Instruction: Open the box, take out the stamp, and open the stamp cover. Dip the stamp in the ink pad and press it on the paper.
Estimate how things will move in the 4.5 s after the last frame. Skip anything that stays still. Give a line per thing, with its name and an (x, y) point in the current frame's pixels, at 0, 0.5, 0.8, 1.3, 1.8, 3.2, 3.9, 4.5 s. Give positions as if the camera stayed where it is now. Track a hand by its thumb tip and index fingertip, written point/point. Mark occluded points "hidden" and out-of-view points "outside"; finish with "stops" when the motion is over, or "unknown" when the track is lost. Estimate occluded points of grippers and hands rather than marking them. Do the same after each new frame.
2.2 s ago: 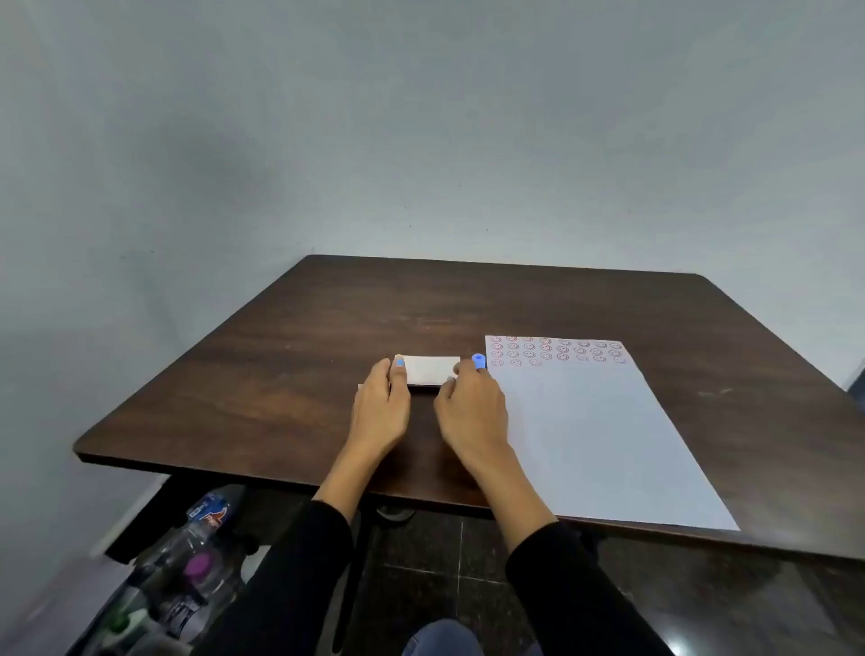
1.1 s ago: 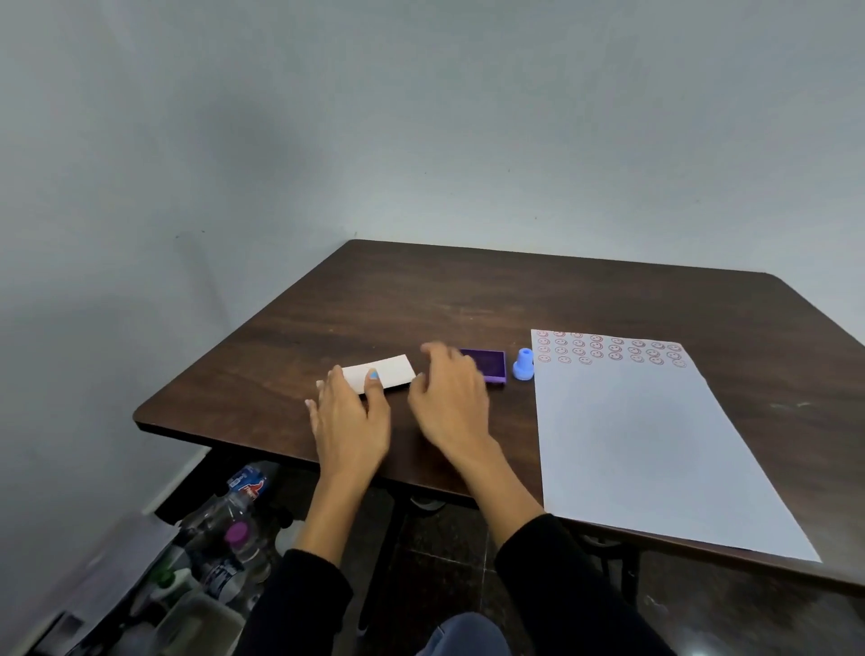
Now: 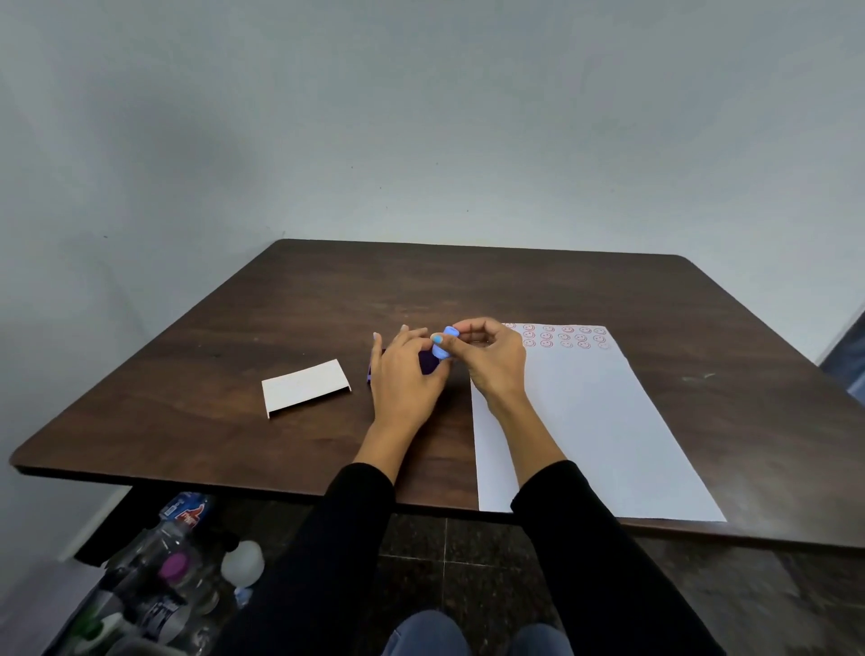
small blue stamp: (446, 339) (457, 329) (501, 305) (504, 307) (453, 306) (404, 351) (555, 303) (575, 317)
round blue stamp cap: (439, 352) (443, 355) (465, 384) (460, 400) stops
left hand: (446, 351)/(437, 337) (453, 356)/(439, 344) (474, 386)/(460, 368) (431, 392)/(385, 319) (412, 380)/(376, 337) (408, 379)/(383, 345) (517, 410)/(506, 387) (509, 369)/(488, 340)
right hand: (434, 335)/(451, 329) (459, 327)/(459, 317) (504, 308)/(497, 303) (512, 303)/(496, 301) (453, 307)/(452, 298) (392, 353)/(407, 346) (565, 296)/(549, 303) (585, 307)/(563, 316)

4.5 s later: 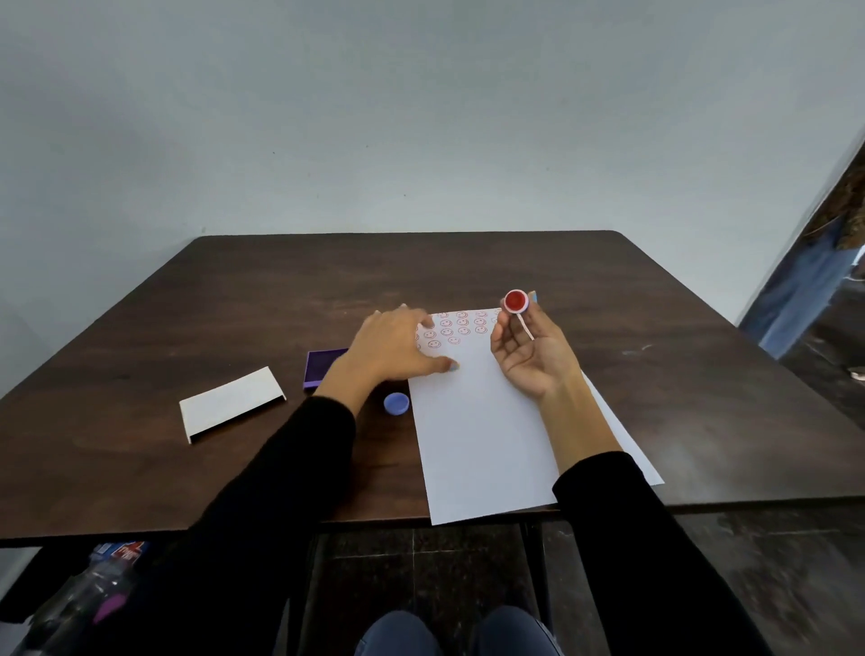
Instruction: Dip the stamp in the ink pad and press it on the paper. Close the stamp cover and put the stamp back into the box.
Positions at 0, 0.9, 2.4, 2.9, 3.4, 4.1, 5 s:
small blue stamp: (515, 302) (482, 324) (477, 330) (477, 330) (477, 329) (495, 279) (440, 302)
round blue stamp cap: (396, 403) (396, 403) (396, 403) (396, 403) (396, 403) (396, 403) (386, 385)
left hand: (454, 361)/(432, 331) (461, 386)/(440, 321) (460, 385)/(438, 322) (461, 385)/(439, 323) (462, 385)/(439, 323) (449, 349)/(427, 310) (404, 388)/(397, 363)
right hand: (524, 291)/(503, 302) (477, 315)/(487, 309) (462, 333)/(477, 328) (462, 330)/(478, 324) (463, 330)/(479, 323) (485, 265)/(497, 273) (432, 289)/(443, 295)

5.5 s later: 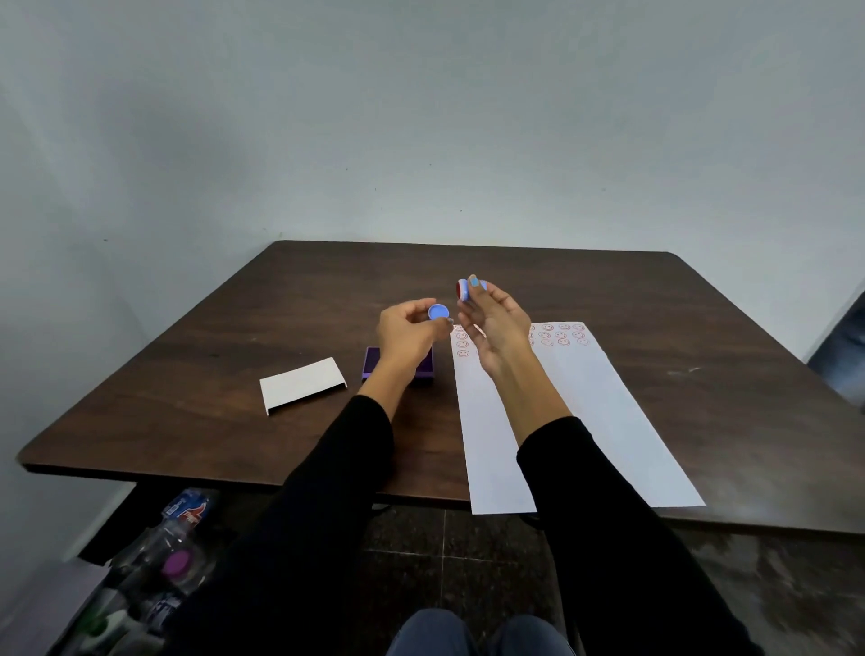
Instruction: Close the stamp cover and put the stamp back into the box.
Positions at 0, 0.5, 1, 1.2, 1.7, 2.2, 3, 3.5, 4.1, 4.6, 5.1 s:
white ink pad box lid: (303, 384) (303, 384) (303, 384) (303, 384) (303, 384) (303, 384) (303, 384) (303, 384) (296, 384) (369, 344) (393, 356)
small blue stamp: (470, 289) (451, 308) (442, 313) (441, 315) (437, 315) (436, 317) (470, 326) (464, 335) (457, 345) stops
round blue stamp cap: (438, 312) (433, 321) (431, 322) (428, 323) (427, 322) (426, 324) (463, 333) (461, 343) (459, 355) stops
left hand: (451, 325)/(434, 305) (440, 322)/(430, 306) (436, 325)/(431, 308) (433, 326)/(423, 308) (428, 329)/(424, 309) (428, 332)/(421, 310) (379, 323)/(373, 301) (319, 327)/(298, 309) (264, 370)/(267, 390) (333, 356)/(326, 332) (356, 375)/(368, 358)
right hand: (467, 282)/(473, 285) (443, 306)/(459, 303) (433, 314)/(451, 303) (430, 316)/(445, 306) (436, 318)/(442, 301) (430, 317)/(438, 308) (464, 327)/(473, 320) (440, 324)/(445, 303) (318, 376)/(329, 363) (400, 362)/(407, 329) (420, 368)/(429, 346)

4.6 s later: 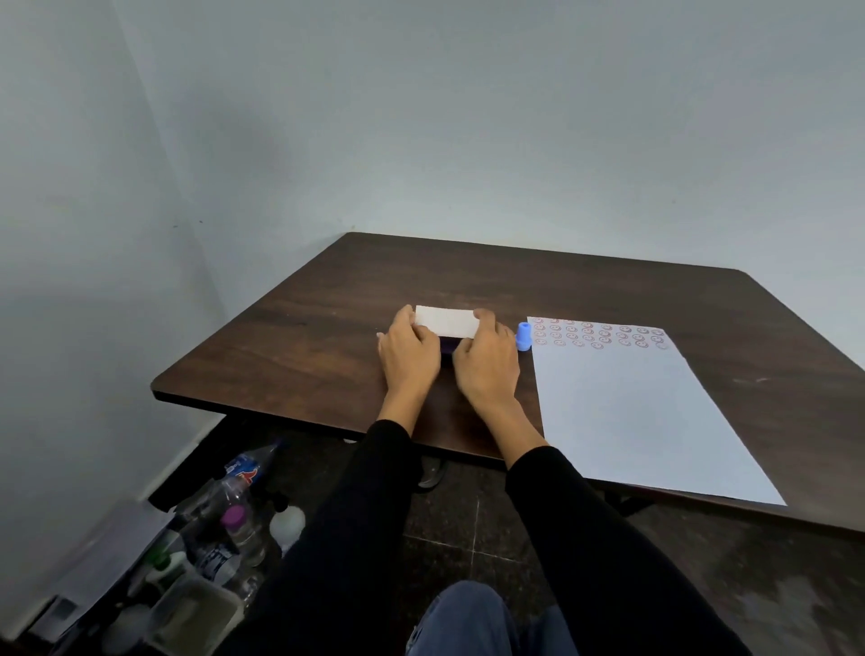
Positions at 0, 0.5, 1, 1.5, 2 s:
white ink pad box lid: (446, 322) (465, 336) stops
left hand: (414, 329)/(407, 309) (431, 350)/(441, 336) (433, 347)/(436, 337) (439, 352)/(442, 360) (449, 347)/(445, 345)
right hand: (472, 341)/(480, 313) (488, 350)/(497, 332) (491, 350)/(493, 346) (480, 355)/(495, 341) (480, 354)/(497, 338)

